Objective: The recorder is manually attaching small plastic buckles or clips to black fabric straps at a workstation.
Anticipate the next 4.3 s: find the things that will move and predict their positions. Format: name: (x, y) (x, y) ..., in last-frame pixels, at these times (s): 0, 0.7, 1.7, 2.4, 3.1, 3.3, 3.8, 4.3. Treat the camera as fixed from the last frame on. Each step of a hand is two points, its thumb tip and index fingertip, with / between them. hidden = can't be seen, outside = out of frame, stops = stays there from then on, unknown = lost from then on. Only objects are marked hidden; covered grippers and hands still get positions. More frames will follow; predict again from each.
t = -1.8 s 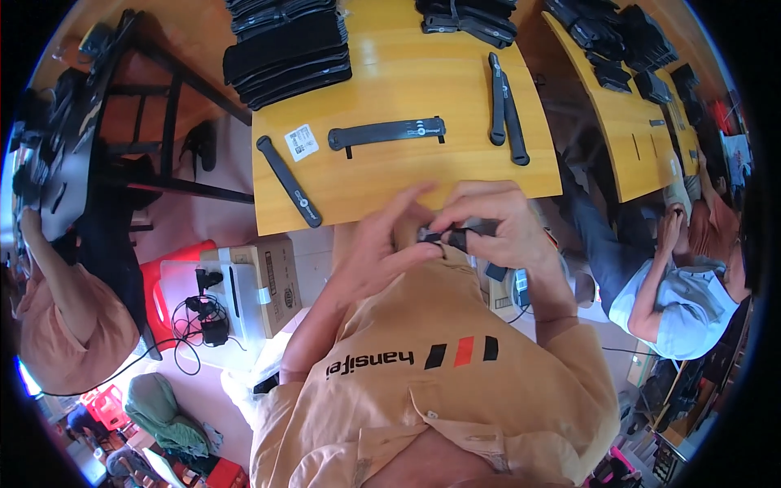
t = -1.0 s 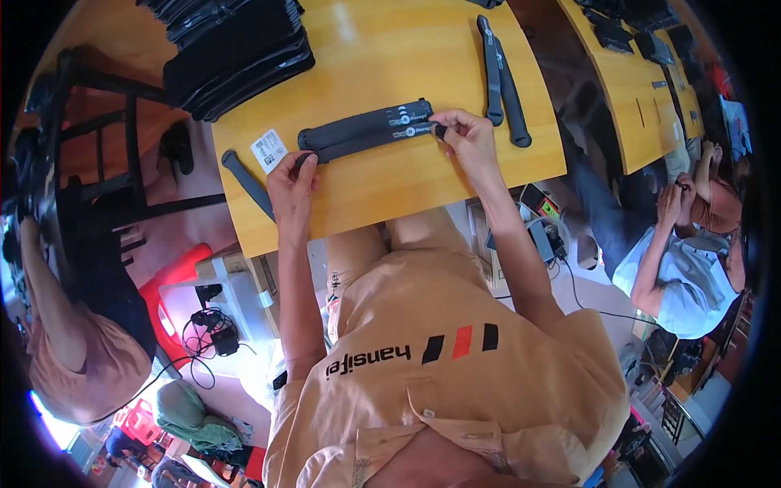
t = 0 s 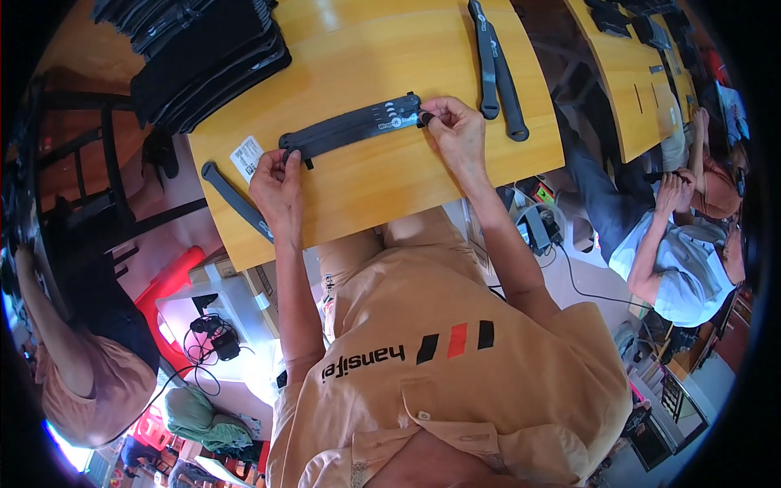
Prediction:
left hand: (295, 153)/(289, 158) (293, 153)/(288, 157) (293, 152)/(288, 157) (293, 149)/(282, 153) (369, 156)/(342, 120) (396, 163)/(368, 116) (351, 161)/(306, 130) (283, 217)/(261, 215)
right hand: (427, 117)/(423, 109) (427, 116)/(426, 109) (426, 116)/(426, 111) (424, 113)/(426, 109) (420, 131)/(415, 107) (408, 145)/(404, 107) (405, 147)/(403, 106) (416, 178)/(394, 161)

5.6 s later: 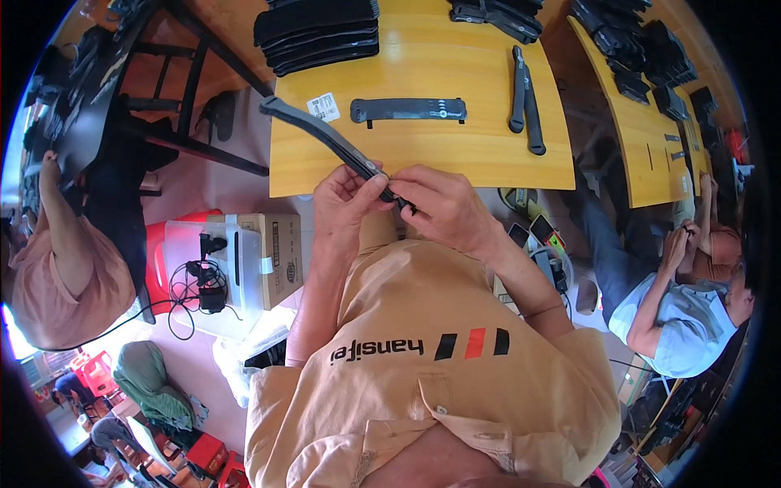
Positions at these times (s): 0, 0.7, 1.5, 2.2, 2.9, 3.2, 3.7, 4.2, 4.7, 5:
stack of black fabric straps: (334, 142) (340, 149) (323, 158) (322, 149) (311, 157) (313, 157) (328, 149) (339, 164) (370, 174) (376, 178)
left hand: (382, 175)/(378, 165) (375, 181)/(378, 199) (362, 182)/(366, 204) (361, 188)/(368, 203) (357, 188)/(364, 209) (352, 187)/(361, 207) (365, 205)/(366, 223) (367, 224)/(366, 242) (379, 225)/(379, 244) (377, 217)/(380, 243)
right hand: (410, 202)/(396, 185) (390, 201)/(383, 185) (382, 187)/(373, 181) (384, 194)/(365, 179) (378, 191)/(361, 185) (378, 189)/(360, 179) (386, 205)/(373, 205) (400, 229)/(390, 227) (394, 237)/(393, 243) (400, 234)/(403, 250)

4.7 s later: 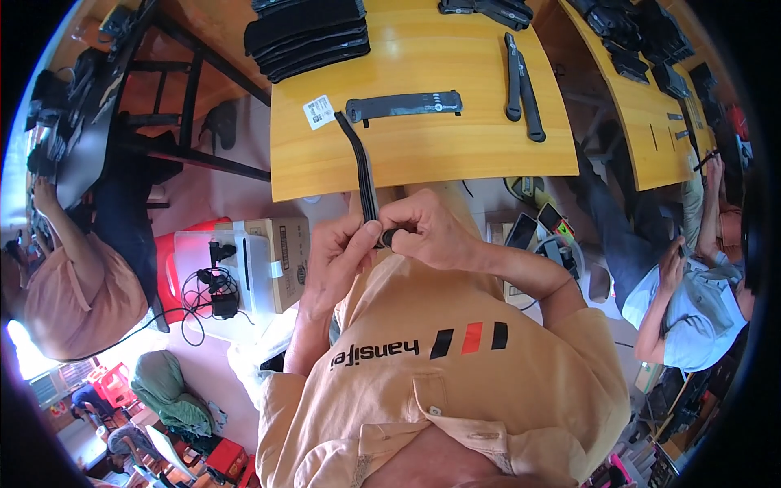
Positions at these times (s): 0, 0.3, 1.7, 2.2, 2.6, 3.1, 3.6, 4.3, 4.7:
stack of black fabric straps: (364, 173) (368, 177) (363, 154) (377, 162) (378, 188) (377, 230) (289, 170) (305, 133) (305, 133)
black fabric strap with white logo: hidden hidden hidden hidden hidden (541, 144) (585, 107) (482, 134) (433, 183)
left hand: (375, 223)/(378, 243) (372, 216)/(377, 242) (376, 190)/(376, 223) (380, 203)/(387, 226) (352, 200)/(349, 237) (289, 260)/(282, 276) (270, 204)/(278, 223) (336, 174)/(326, 159) (404, 202)/(400, 208)
right hand: (391, 235)/(391, 241) (396, 232)/(399, 247) (393, 201)/(402, 208) (391, 219)/(399, 236) (414, 173)/(417, 200) (629, 110)/(635, 133) (640, 119)/(632, 124) (552, 165)/(531, 144) (489, 166)/(483, 157)

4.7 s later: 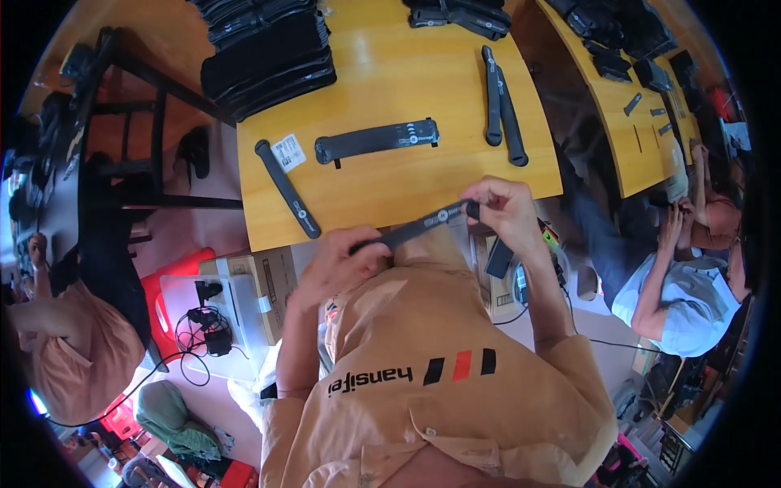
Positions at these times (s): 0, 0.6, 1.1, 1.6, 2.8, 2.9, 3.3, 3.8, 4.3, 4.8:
black fabric strap with white logo: (412, 228) (381, 161) (380, 156) (382, 155) (381, 155) (381, 155) (381, 155) (379, 148) stops
left hand: (384, 251)/(381, 255) (325, 169)/(326, 168) (326, 164)/(321, 167) (325, 164)/(319, 169) (326, 161)/(319, 167) (326, 160)/(319, 167) (326, 160)/(318, 166) (325, 155)/(312, 157) (318, 148)/(296, 140) (624, 450)/(625, 463)
right hand: (470, 204)/(463, 196) (444, 150)/(443, 146) (445, 149)/(440, 141) (443, 147)/(443, 140) (443, 147)/(443, 141) (442, 146)/(443, 141) (440, 147)/(443, 143) (438, 143)/(441, 136) (451, 135)/(452, 129) (464, 143)/(461, 135)

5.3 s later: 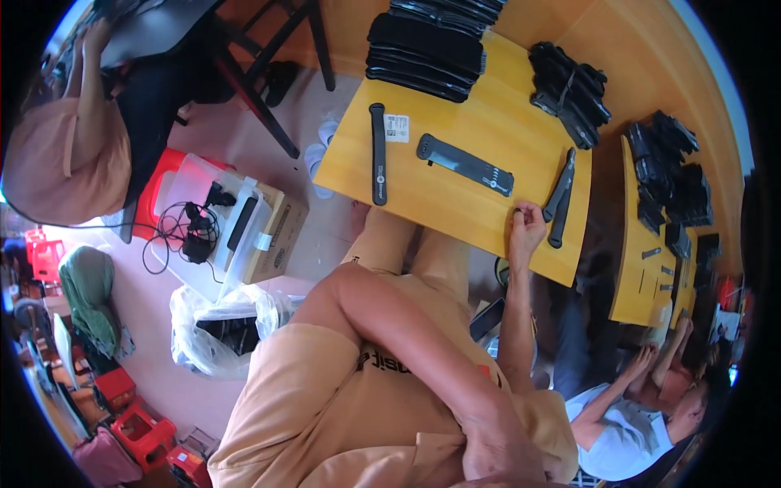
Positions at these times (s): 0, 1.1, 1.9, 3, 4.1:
stack of black fabric straps: (378, 154) (395, 168) (432, 165) (428, 170) (437, 182)
left hand: outside (403, 177)/(399, 180) (438, 208)/(436, 197) (440, 211)/(435, 204) (419, 228)/(409, 253)
right hand: (519, 213)/(519, 206) (460, 229)/(455, 211) (456, 239)/(452, 223) (455, 242)/(453, 227) (403, 243)/(398, 238)

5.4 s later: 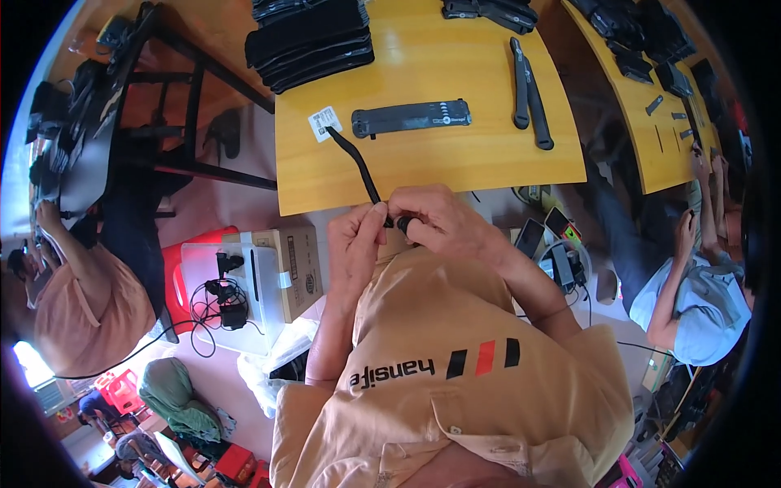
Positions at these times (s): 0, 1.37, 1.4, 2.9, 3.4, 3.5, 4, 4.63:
stack of black fabric straps: (362, 170) (369, 172) (371, 172) (362, 176) (347, 197) stops
left hand: (379, 205)/(380, 239) (370, 230)/(377, 233) stops
right hand: (417, 225)/(402, 217) (390, 238)/(392, 231) (389, 239)/(391, 232) (394, 238)/(381, 223) (385, 249)/(374, 230) (387, 248)/(374, 229) (382, 245)/(377, 230) (393, 229)/(373, 220)

